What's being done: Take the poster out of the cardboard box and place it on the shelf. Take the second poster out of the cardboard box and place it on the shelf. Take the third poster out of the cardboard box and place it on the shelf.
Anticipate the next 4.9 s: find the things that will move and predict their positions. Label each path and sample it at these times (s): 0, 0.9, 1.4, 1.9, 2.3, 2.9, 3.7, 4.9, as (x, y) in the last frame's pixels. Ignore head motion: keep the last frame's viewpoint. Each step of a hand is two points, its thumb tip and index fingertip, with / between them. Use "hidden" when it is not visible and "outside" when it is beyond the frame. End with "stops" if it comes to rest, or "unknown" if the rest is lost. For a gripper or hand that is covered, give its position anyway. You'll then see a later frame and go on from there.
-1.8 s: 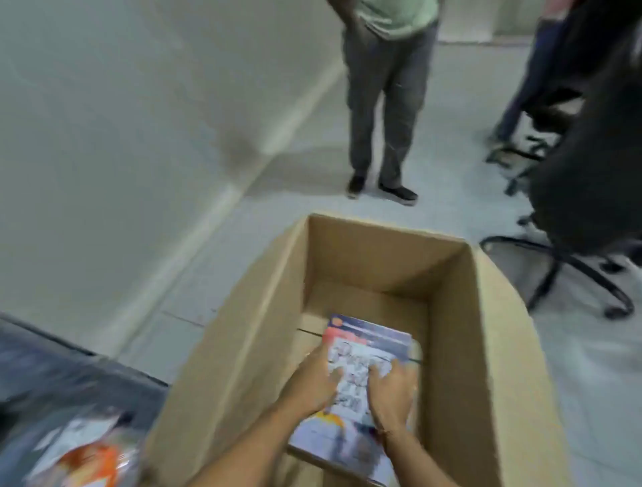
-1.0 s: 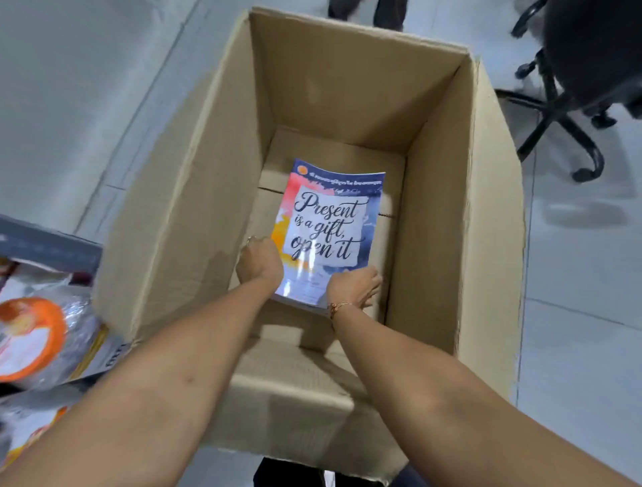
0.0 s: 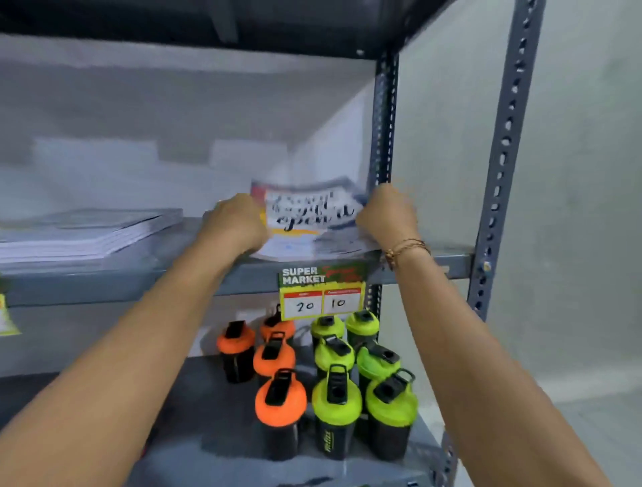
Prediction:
"Present is a gift, open it" poster booklet: hidden outside outside (420, 231) (311, 231) hidden hidden hidden
"If you can't find a way, make one" poster booklet: hidden hidden outside outside outside outside outside (405, 250)
left hand: (264, 232)/(246, 228) outside outside (311, 289)/(292, 254) (263, 226)/(244, 231) outside outside (423, 305)/(422, 289)
right hand: (375, 212)/(373, 209) outside outside (452, 298)/(506, 279) (370, 221)/(374, 220) outside outside (536, 350)/(542, 336)

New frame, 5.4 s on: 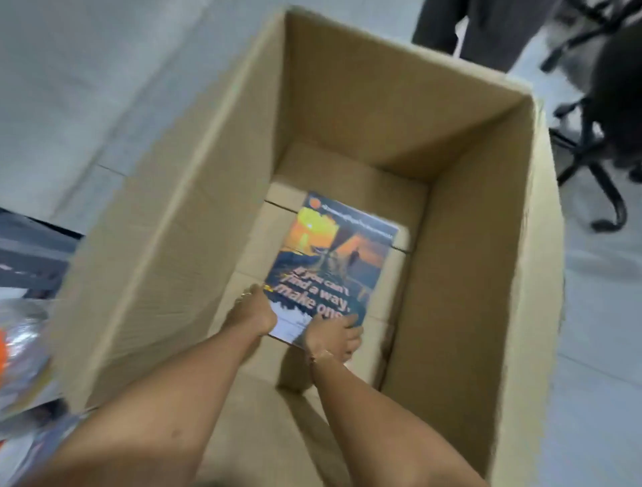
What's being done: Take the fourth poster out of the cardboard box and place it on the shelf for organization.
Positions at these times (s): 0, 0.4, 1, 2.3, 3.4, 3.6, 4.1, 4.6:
left hand: (266, 310)/(258, 293) (255, 289)/(254, 282) unknown
right hand: (320, 315)/(357, 319) (348, 308)/(365, 317) unknown

